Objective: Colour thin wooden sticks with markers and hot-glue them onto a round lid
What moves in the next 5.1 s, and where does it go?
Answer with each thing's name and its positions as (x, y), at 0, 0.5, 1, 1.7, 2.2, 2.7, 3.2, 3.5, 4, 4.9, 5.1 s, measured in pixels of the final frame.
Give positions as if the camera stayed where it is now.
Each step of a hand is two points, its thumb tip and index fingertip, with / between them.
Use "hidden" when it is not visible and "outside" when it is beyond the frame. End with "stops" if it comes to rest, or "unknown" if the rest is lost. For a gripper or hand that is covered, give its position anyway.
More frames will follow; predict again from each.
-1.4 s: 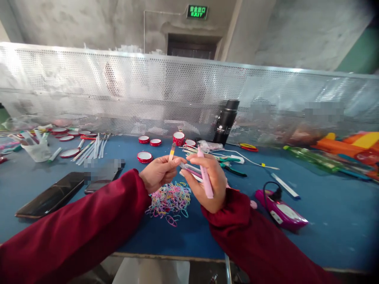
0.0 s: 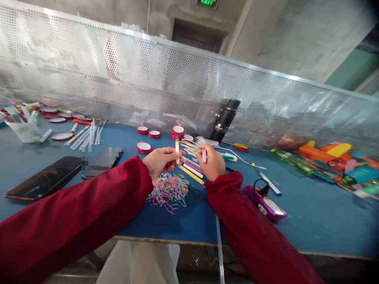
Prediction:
pink marker: (204, 156) (204, 173) (200, 171) (198, 172) (198, 170) (198, 171) (197, 171) (198, 170) (199, 168) (197, 166) (196, 165)
left hand: (182, 154)/(184, 154) (186, 155)/(184, 160) (189, 160)/(187, 165) (191, 162)/(186, 169) (192, 162)/(187, 167) (191, 162)/(185, 167) (191, 161)/(185, 167) (192, 161)/(186, 167) (192, 161)/(186, 166) (185, 154)/(183, 161) (184, 154)/(181, 160)
right hand: (197, 153)/(198, 150) (193, 165)/(192, 159) (190, 162)/(191, 162) (189, 163)/(190, 164) (190, 161)/(191, 163) (188, 162)/(189, 164) (189, 162)/(190, 164) (190, 162)/(191, 163) (191, 161)/(193, 162) (190, 160)/(189, 157) (189, 159)/(188, 156)

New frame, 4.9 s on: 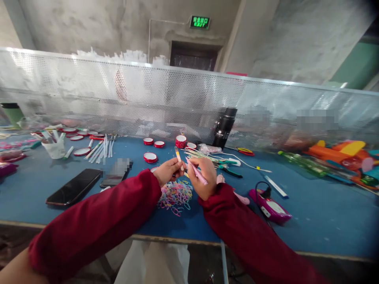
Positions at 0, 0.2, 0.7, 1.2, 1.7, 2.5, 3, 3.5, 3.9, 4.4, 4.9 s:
pink marker: (197, 171) (195, 171) (192, 163) (188, 165) stops
wooden stick with yellow band: (179, 158) (179, 159) (172, 154) (174, 156) (175, 156) (175, 157) (175, 157) (175, 156) stops
left hand: (185, 161)/(185, 167) (185, 162)/(183, 167) (179, 156)/(178, 161) (182, 161)/(180, 164) (183, 162)/(179, 166) (182, 162)/(180, 166) (184, 161)/(179, 166) (182, 161)/(180, 165) stops
right hand: (190, 166)/(189, 164) (189, 165)/(187, 162) (184, 156)/(185, 157) (179, 160)/(179, 160) stops

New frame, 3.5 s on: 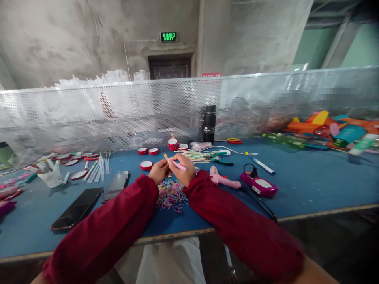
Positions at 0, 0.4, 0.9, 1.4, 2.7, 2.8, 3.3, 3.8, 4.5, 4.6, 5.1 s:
pink marker: (178, 165) (179, 164) (177, 165) (179, 164) (181, 162) (181, 163) (183, 159) (180, 159) (178, 162) (179, 162) (181, 160)

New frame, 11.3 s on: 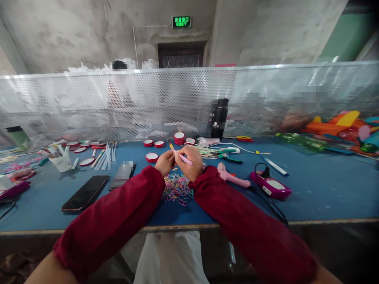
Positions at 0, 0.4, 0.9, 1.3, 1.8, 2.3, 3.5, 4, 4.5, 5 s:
pink marker: (184, 159) (187, 156) (184, 158) (184, 159) (188, 157) (184, 159) (187, 156) (187, 157) (194, 153) (187, 156)
right hand: (177, 153)/(178, 156) (181, 151)/(182, 154) (178, 152)/(180, 156) (177, 153)/(179, 156) (181, 151)/(182, 154) (177, 153)/(178, 157) (179, 152)/(180, 155) (178, 152)/(179, 155) (185, 148)/(185, 152) (180, 151)/(181, 154)

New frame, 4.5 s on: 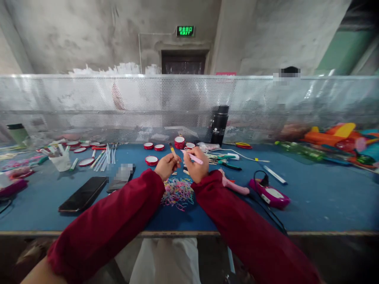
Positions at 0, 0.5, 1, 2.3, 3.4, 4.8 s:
pink marker: (194, 158) (187, 161) (186, 161) (186, 162) (188, 161) (185, 162)
right hand: (185, 153)/(186, 156) (180, 156)/(182, 158) (179, 156)/(181, 158) (178, 157)/(179, 159) (181, 155)/(182, 158) (178, 157)/(179, 160)

